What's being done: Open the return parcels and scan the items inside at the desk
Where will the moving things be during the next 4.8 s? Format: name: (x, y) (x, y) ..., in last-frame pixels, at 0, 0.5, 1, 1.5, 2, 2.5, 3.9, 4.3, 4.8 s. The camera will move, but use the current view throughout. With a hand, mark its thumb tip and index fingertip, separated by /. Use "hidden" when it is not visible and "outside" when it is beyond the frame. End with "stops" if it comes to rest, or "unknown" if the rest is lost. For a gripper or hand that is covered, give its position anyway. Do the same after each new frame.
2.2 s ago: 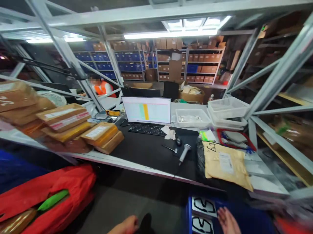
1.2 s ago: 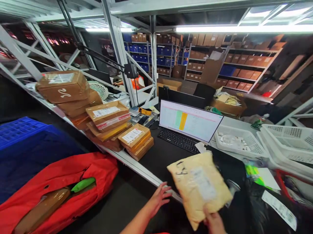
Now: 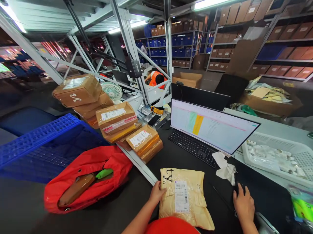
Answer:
yellow plastic mailer parcel: (185, 197) (185, 199) (183, 193) (185, 189) (186, 190) (179, 186) (175, 184) (175, 184) (177, 182)
gray handheld barcode scanner: (265, 225) (265, 225) (265, 225) (262, 227) (208, 201) outside outside stops
left hand: (167, 190)/(164, 184) (168, 206)/(165, 188) (166, 195)/(164, 188) (167, 182)/(168, 179) (168, 183)/(169, 184) (162, 180)/(162, 182) (155, 197)/(153, 190) (157, 190)/(154, 188) (159, 185)/(157, 187)
right hand: (234, 190)/(238, 184) (234, 189)/(241, 184) outside (250, 218)/(250, 219) (209, 199)/(208, 199) (259, 230)/outside (237, 189)/(241, 185) (238, 192)/(246, 188) (225, 201)/(225, 196)

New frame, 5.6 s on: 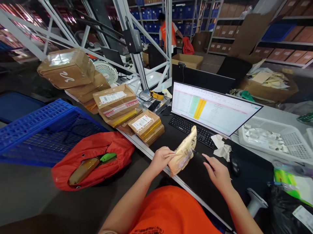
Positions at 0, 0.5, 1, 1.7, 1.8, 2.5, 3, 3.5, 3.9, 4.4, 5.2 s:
yellow plastic mailer parcel: (183, 153) (179, 155) (180, 153) (179, 155) (176, 151) (173, 151) (175, 151) (177, 155) (170, 148) (167, 144) (174, 153)
slim black utility knife: (205, 159) (188, 158) (185, 157) (216, 131) (202, 142) (186, 160) (183, 162) (207, 144) (207, 140) (180, 125) (189, 154)
left hand: (175, 154)/(176, 154) (165, 154)/(165, 156) (171, 151)/(171, 153) (170, 171)/(171, 175) (165, 162)/(164, 164) (167, 155)/(167, 155) (172, 171)/(170, 171) (158, 160)/(157, 160) (162, 145)/(160, 144) (159, 147)/(157, 142) (169, 143)/(172, 146)
right hand: (206, 163)/(203, 154) (195, 163)/(193, 156) (193, 160)/(189, 154) (219, 136)/(216, 131) (210, 146)/(207, 140) (192, 164)/(188, 155) (189, 165)/(184, 159) (209, 147)/(209, 143) (198, 143)/(199, 137) (170, 134)/(180, 135) (195, 161)/(194, 152)

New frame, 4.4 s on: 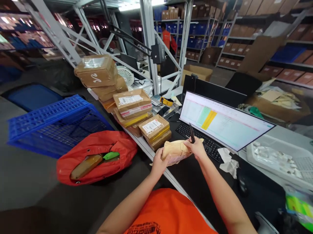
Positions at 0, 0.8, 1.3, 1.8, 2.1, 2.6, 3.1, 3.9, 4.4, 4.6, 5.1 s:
yellow plastic mailer parcel: (178, 151) (184, 161) (184, 164) (180, 165) (186, 173) (189, 171) (183, 168) (189, 176) (198, 173) (198, 173) (199, 177)
slim black utility knife: (192, 134) (200, 164) (216, 172) (224, 181) (230, 188) stops
left hand: (170, 153)/(167, 148) (180, 151)/(182, 153) (172, 157)/(174, 157) (174, 151)/(173, 154) (184, 161)/(181, 166) (189, 176)/(189, 166) (187, 169)/(186, 168) (192, 166)/(186, 166) (194, 168)/(193, 163) (196, 170)/(199, 166) (199, 171)/(200, 169)
right hand: (182, 142)/(191, 143) (206, 172)/(204, 163) (220, 181)/(219, 175) unknown

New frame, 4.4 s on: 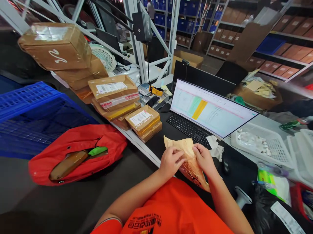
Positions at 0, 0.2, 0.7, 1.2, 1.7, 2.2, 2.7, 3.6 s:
yellow plastic mailer parcel: (188, 162) (189, 163) (190, 166) (188, 167) (188, 165) (188, 160) (192, 165) (195, 163)
left hand: (185, 158)/(184, 154) (187, 160)/(190, 156) (190, 161)/(191, 159) (189, 163)/(187, 164) (188, 169)/(180, 162) (197, 171)/(188, 167) (198, 173)/(186, 172) (198, 172)/(191, 163)
right hand: (193, 147)/(190, 151) (192, 149)/(190, 153) (188, 151)/(189, 157) (191, 153)/(190, 158) (185, 161)/(187, 159) (195, 154)/(193, 154) (195, 154)/(186, 150) (193, 147)/(191, 150)

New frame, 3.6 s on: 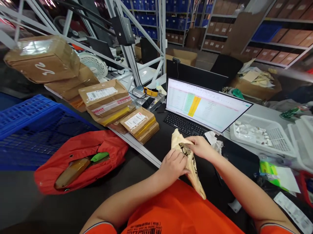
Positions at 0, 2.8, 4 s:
yellow plastic mailer parcel: (188, 161) (196, 163) (175, 162)
white item in clear plastic bag: hidden (200, 158) (177, 157)
left hand: (191, 170)/(185, 161) (194, 171)/(186, 170) (188, 174)/(178, 172)
right hand: (185, 145)/(184, 148) (204, 157)/(209, 158) unknown

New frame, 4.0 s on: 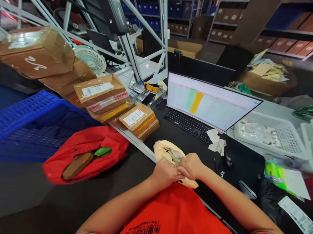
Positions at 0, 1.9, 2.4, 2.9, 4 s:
yellow plastic mailer parcel: (173, 162) hidden (188, 160) (189, 157) (171, 156)
white item in clear plastic bag: (175, 157) hidden hidden hidden (217, 146)
left hand: (186, 176)/(176, 173) (162, 153)/(160, 150) (166, 153)/(162, 160) (167, 154)/(164, 161) (159, 163)/(156, 155)

